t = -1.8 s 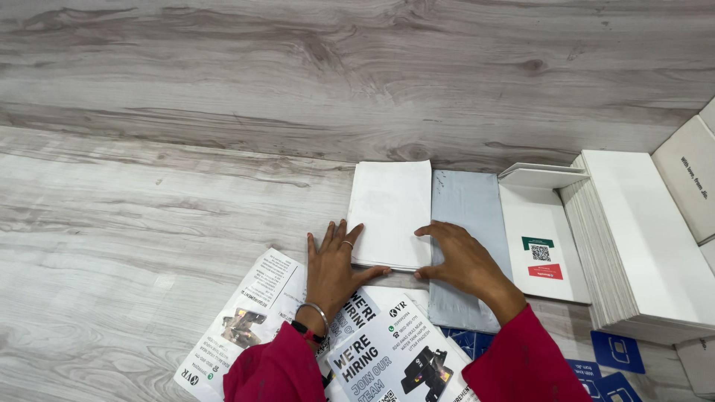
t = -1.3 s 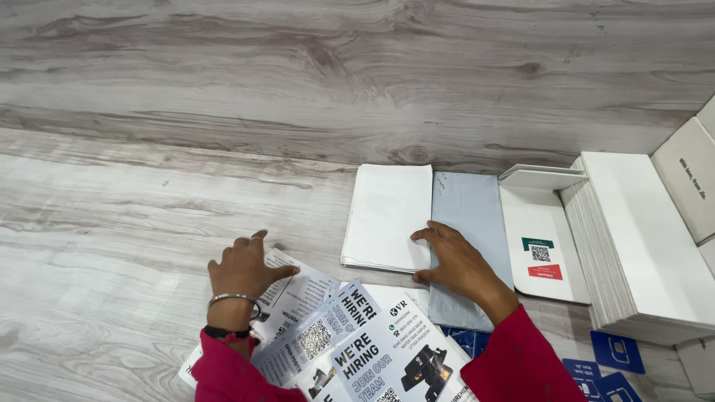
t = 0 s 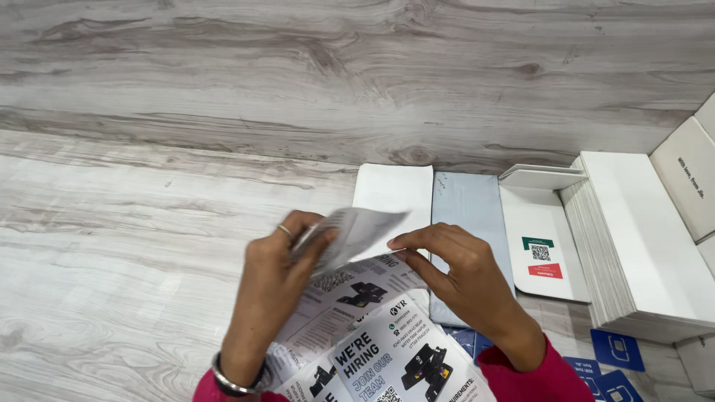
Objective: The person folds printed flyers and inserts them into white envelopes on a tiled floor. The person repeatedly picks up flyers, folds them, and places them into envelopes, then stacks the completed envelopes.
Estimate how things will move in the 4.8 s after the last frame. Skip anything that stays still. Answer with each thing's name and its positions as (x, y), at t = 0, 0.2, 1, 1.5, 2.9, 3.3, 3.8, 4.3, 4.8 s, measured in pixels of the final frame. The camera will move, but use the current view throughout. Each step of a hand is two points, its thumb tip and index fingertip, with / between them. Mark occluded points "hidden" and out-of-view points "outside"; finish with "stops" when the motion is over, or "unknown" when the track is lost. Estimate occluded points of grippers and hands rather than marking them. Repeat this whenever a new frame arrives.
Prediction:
bunch of hiring flyers: (341, 268) (379, 279) (386, 246) (419, 247) (395, 212) (394, 210) (397, 206) stops
left hand: (326, 233)/(329, 231) (371, 252)/(376, 242) (360, 251)/(357, 249) (365, 266)/(370, 235) (381, 276)/(357, 224) (385, 273)/(371, 232) (385, 267)/(367, 224) (375, 270)/(357, 219) (386, 277)/(372, 220)
right hand: (401, 261)/(396, 246) (417, 250)/(418, 242) (401, 277)/(425, 215) (455, 243)/(446, 223) (424, 275)/(428, 220) (416, 284)/(426, 214) (417, 282)/(421, 221) (438, 270)/(436, 224) (436, 267)/(432, 226)

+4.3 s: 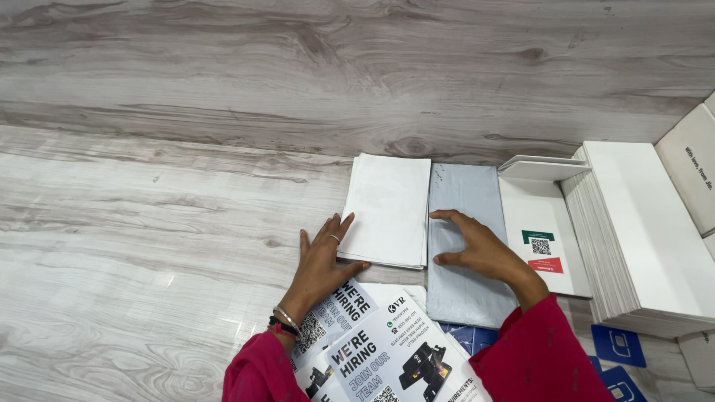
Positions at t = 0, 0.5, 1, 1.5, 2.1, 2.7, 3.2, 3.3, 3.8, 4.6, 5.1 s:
hiring flyer: (398, 357) (398, 357) (398, 357) (401, 360) (427, 286) (474, 222) (466, 251) (458, 279) (412, 291) (402, 177) (376, 204)
hiring flyer: hidden hidden hidden hidden (397, 379) (410, 368) (431, 352) (397, 346) hidden hidden hidden
left hand: (370, 266)/(351, 214) (382, 273)/(367, 215) (392, 277)/(385, 233) (411, 335)/(389, 302) (385, 240)/(368, 203) (403, 357)/(393, 296) (393, 288)/(385, 276) (370, 268)/(372, 261) (367, 244)/(375, 234) (325, 214)/(280, 164) (354, 224)/(321, 187)
right hand: (435, 265)/(433, 218) (433, 263)/(428, 220) (428, 255)/(429, 221) (426, 255)/(429, 224) (433, 242)/(430, 236) (504, 183)/(500, 180) (487, 208)/(481, 198) (475, 228)/(466, 214) (414, 245)/(417, 219) (446, 200)/(440, 189) (413, 242)/(431, 188)

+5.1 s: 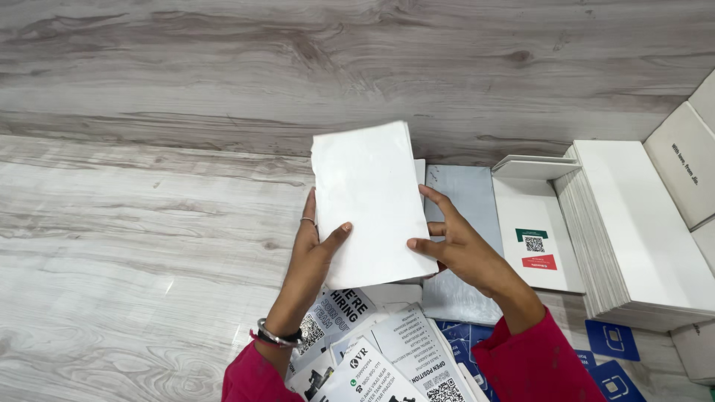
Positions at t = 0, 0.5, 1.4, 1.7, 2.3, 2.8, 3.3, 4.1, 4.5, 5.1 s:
hiring flyer: (372, 205) (391, 204) (384, 208) (386, 210) (382, 209) (381, 211) (388, 178) stops
hiring flyer: (425, 357) (425, 357) (425, 357) (425, 357) (425, 357) (425, 357) (426, 365) (447, 347) (384, 293) (343, 221)
left hand: (350, 226)/(318, 190) (358, 242)/(341, 213) (392, 274)/(347, 216) (394, 269)/(351, 217) (382, 266)/(356, 210) (385, 266)/(369, 224) (421, 372)/(401, 321) (395, 284)/(409, 283) (393, 276)/(399, 247) (308, 230)/(291, 191)
right hand: (408, 242)/(426, 190) (415, 232)/(436, 201) (416, 223)/(435, 194) (407, 234)/(432, 195) (400, 269)/(396, 211) (393, 272)/(390, 226) (410, 253)/(413, 214) (428, 316)/(388, 257) (427, 292)/(422, 275) (421, 363)/(417, 328)

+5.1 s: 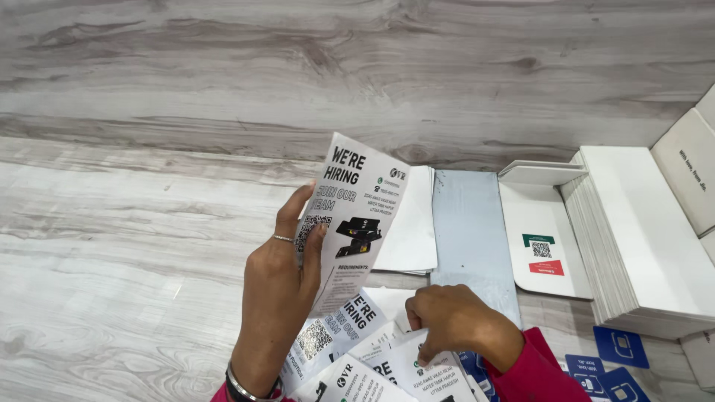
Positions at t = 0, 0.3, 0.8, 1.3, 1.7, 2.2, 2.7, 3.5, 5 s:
hiring flyer: (352, 223) (347, 218) (400, 189) hidden hidden hidden hidden hidden hidden
hiring flyer: (419, 374) (421, 354) (426, 287) (406, 227) (390, 221) (342, 190) (367, 185) (395, 241) (400, 200)
left hand: (318, 231)/(302, 193) (313, 232)/(338, 185) (401, 283)/(397, 256) (381, 241)/(370, 222) (362, 229)/(361, 221) (339, 226)/(308, 196) (340, 225)/(339, 216) (374, 234)/(361, 215) (361, 244)/(362, 226)
right hand: (427, 365)/(423, 330) (426, 319)/(430, 316) (473, 220)/(461, 225) (436, 228)/(450, 182) (407, 245)/(479, 181) (411, 249)/(391, 217) (411, 243)/(414, 211) (435, 221)/(437, 217) (422, 240)/(439, 220)

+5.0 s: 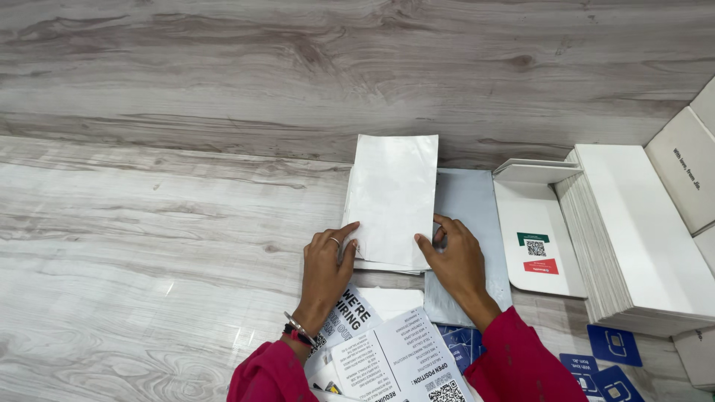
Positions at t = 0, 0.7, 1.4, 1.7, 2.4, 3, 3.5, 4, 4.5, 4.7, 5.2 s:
hiring flyer: (393, 201) (391, 220) (385, 221) stops
hiring flyer: (402, 363) (402, 363) (402, 363) (402, 363) (428, 348) (450, 246) (484, 191) (525, 262) (448, 240) (439, 228) hidden
hiring flyer: hidden hidden hidden hidden hidden (380, 371) (383, 353) (408, 203) (471, 231) (451, 206) (440, 210)
left hand: (355, 244)/(356, 225) (387, 277)/(345, 222) (376, 269)/(359, 229) (404, 295)/(384, 279) (402, 279)/(396, 279) (414, 344)/(387, 285) (400, 331)/(397, 312) (320, 269)/(306, 275) (463, 353)/(444, 316) (394, 225)/(357, 184) (401, 218)/(376, 181)
right hand: (417, 239)/(434, 219) (417, 242)/(432, 213) (401, 282)/(414, 223) (401, 279)/(412, 227) (437, 274)/(415, 244) (472, 227)/(471, 221) (495, 204)/(489, 191) (502, 238)/(481, 203) (494, 211)/(482, 181) (480, 208)/(493, 160) (452, 213)/(474, 185)

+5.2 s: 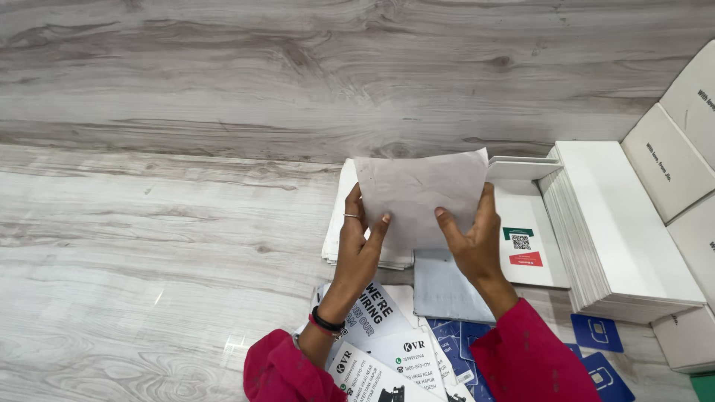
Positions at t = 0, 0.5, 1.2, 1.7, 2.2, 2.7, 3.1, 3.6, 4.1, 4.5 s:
hiring flyer: (421, 203) (376, 179) (375, 209) (377, 207) (377, 207) (377, 207) (377, 207) (377, 207) hidden hidden
hiring flyer: (366, 316) (366, 316) (366, 316) (366, 316) (357, 321) (344, 289) (342, 273) (369, 245) (353, 201) (370, 198)
hiring flyer: (408, 355) (408, 355) (408, 355) (408, 355) (408, 355) (413, 354) (389, 323) (408, 260) (388, 220) (386, 188)
left hand: (388, 216)/(364, 181) (352, 198)/(310, 166) (347, 216)/(330, 193) (369, 244)/(357, 218) (377, 283)/(370, 277) (329, 217)/(333, 198) (303, 213)/(324, 212) (383, 267)/(362, 196) (316, 231)/(274, 199) (345, 248)/(279, 204)
right hand: (438, 210)/(458, 183) (413, 233)/(414, 224) (389, 267)/(423, 252) (392, 274)/(426, 258) (404, 299)/(423, 283) (411, 354)/(406, 334) (409, 308)/(400, 304) (447, 224)/(447, 219) (354, 311)/(375, 282) (407, 259)/(411, 244)

